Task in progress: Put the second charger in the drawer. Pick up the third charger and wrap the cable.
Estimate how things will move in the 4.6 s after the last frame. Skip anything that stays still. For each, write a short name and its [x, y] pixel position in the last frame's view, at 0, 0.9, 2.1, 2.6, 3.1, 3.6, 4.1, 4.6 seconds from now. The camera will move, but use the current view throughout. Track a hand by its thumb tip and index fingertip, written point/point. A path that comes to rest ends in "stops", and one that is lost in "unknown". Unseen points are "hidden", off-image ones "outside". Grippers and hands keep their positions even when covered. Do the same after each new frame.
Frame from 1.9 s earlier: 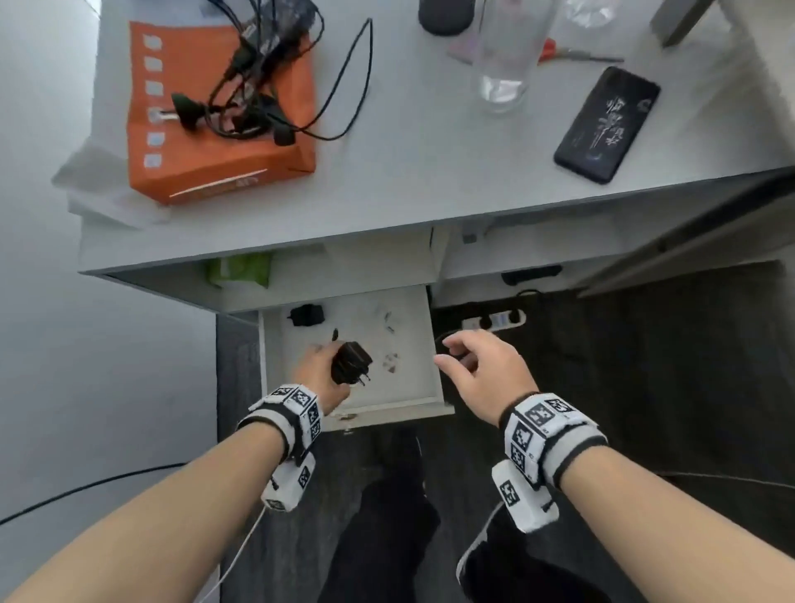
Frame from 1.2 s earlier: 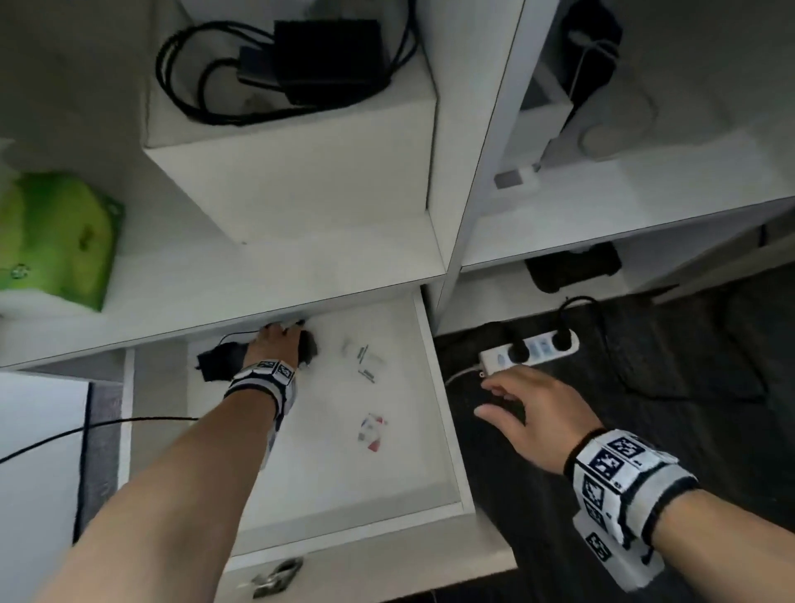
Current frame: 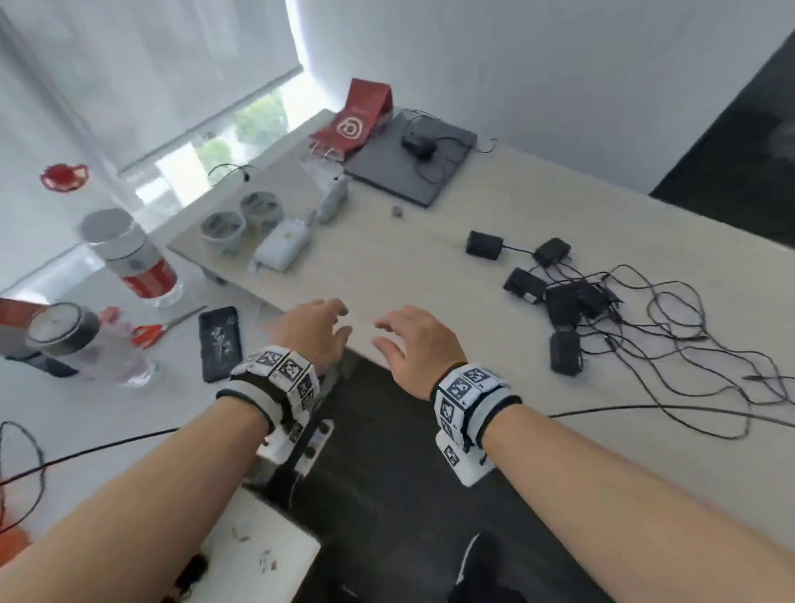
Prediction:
black wall charger: [565, 352] [604, 340] [686, 135] [745, 24] outside outside [792, 150] outside
left hand: [350, 325]/[346, 310] [603, 363]/[558, 334] [646, 176]/[629, 145] [686, 53]/[686, 71] [742, 72]/[756, 96] [757, 117]/[743, 122] [705, 196]/[725, 180] [746, 144]/[733, 140]
right hand: [377, 342]/[377, 330] [674, 387]/[666, 377] [770, 155]/[758, 178] [790, 174]/[768, 201] outside/[786, 131] [728, 170]/[726, 197] [771, 138]/outside [745, 166]/[732, 179]

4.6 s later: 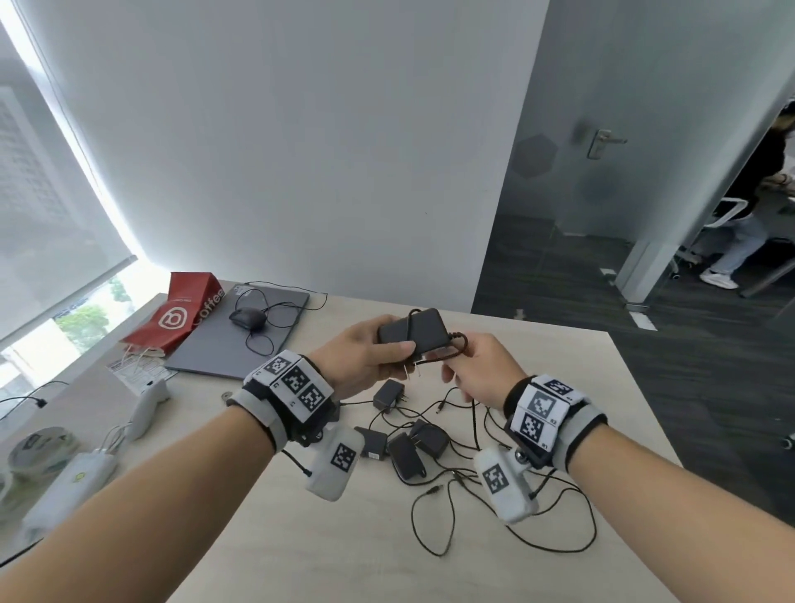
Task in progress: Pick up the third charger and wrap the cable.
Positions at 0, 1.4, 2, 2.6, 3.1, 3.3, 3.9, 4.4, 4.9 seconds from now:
black wall charger: [415, 334] [410, 370] [376, 316] [417, 329] [417, 328] [395, 309] [392, 305] [409, 313] [407, 313]
left hand: [413, 349]/[419, 333] [393, 384]/[415, 352] [375, 329]/[353, 310] [414, 348]/[413, 319] [412, 345]/[417, 315] [392, 324]/[391, 301] [389, 316]/[391, 304] [406, 325]/[402, 314] [414, 324]/[404, 312]
right hand: [439, 347]/[431, 363] [418, 330]/[429, 339] [415, 370]/[414, 383] [440, 331]/[425, 342] [441, 344]/[424, 345] [445, 334]/[443, 335] [438, 332]/[419, 322] [446, 301]/[435, 284] [432, 310]/[430, 308]

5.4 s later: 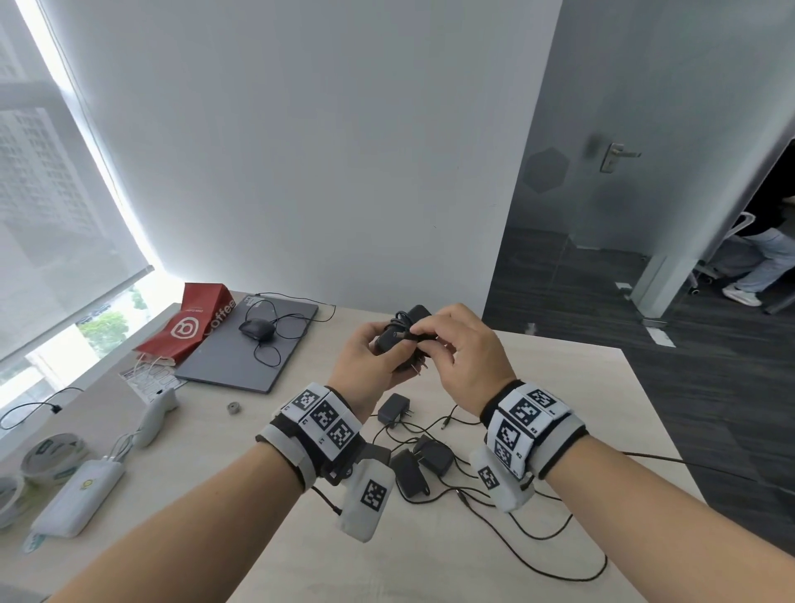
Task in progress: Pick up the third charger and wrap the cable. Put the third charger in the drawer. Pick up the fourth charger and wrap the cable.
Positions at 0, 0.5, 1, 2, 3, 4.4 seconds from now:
black wall charger: [402, 333] [389, 346] [382, 414] outside outside hidden
left hand: [408, 343]/[402, 333] [406, 356]/[393, 346] [388, 425]/[370, 406] outside outside [321, 531]/[321, 527]
right hand: [427, 340]/[413, 327] [407, 367]/[404, 361] [379, 396]/[380, 371] outside outside [361, 540]/[362, 523]

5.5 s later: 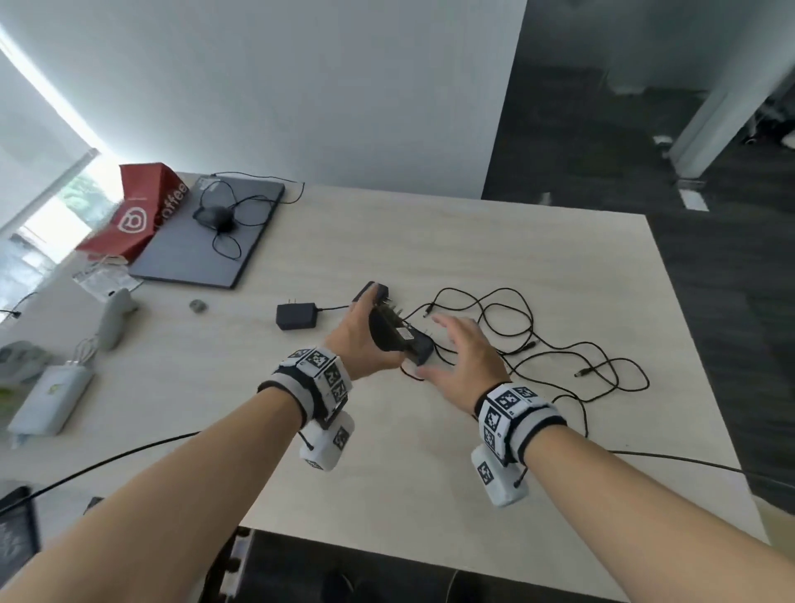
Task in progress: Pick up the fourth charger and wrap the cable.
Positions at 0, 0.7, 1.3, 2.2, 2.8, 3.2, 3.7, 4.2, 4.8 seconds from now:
black wall charger: [400, 333] [322, 238] [312, 224] [291, 190] [283, 188] [306, 257] [289, 229] [275, 168] [280, 197]
left hand: [406, 353]/[378, 285] [310, 242]/[345, 236] [318, 224]/[308, 217] [292, 206]/[292, 193] [288, 221]/[306, 190] [302, 270]/[315, 235] [294, 239]/[302, 207] [280, 195]/[289, 171] [288, 212]/[274, 197]
right hand: [417, 369]/[431, 321] [375, 247]/[355, 255] [340, 269]/[369, 284] [341, 249]/[334, 273] [359, 227]/[352, 256] [337, 209]/[364, 228] [335, 245]/[342, 271] [341, 240]/[330, 263] [358, 247]/[359, 242]

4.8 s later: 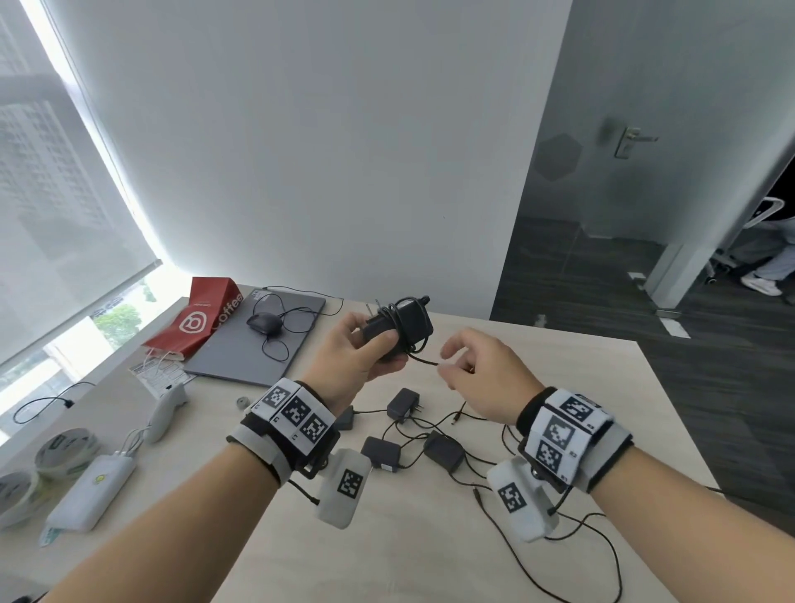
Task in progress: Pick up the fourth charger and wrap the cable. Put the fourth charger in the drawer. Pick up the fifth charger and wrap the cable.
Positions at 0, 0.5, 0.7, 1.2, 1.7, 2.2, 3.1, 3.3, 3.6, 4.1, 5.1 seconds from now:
black wall charger: [400, 327] [412, 327] [409, 324] [407, 329] [393, 337] [329, 407] outside outside outside outside hidden
left hand: [391, 335]/[381, 323] [412, 343]/[414, 310] [413, 335]/[413, 305] [417, 343]/[415, 314] [403, 350]/[398, 309] [319, 422]/[318, 387] outside outside outside outside outside
right hand: [439, 362]/[440, 359] [450, 310]/[451, 287] [450, 327]/[435, 295] [428, 342]/[419, 324] [411, 340]/[410, 333] [332, 391]/[333, 383] outside outside outside outside outside

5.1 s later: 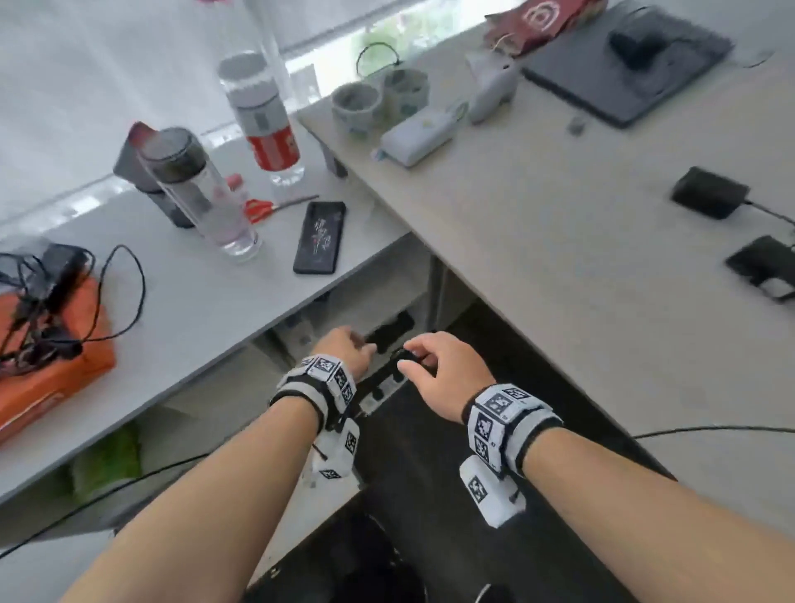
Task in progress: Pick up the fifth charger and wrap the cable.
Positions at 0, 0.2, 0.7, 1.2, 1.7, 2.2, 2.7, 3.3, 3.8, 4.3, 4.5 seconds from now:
black wall charger: [764, 265] [764, 265] [770, 270] [704, 300] [773, 309] outside outside outside outside outside outside
left hand: [377, 345]/[364, 344] [508, 277]/[489, 269] outside outside outside outside unknown
right hand: [400, 364]/[403, 349] [543, 312]/[542, 295] outside outside outside unknown

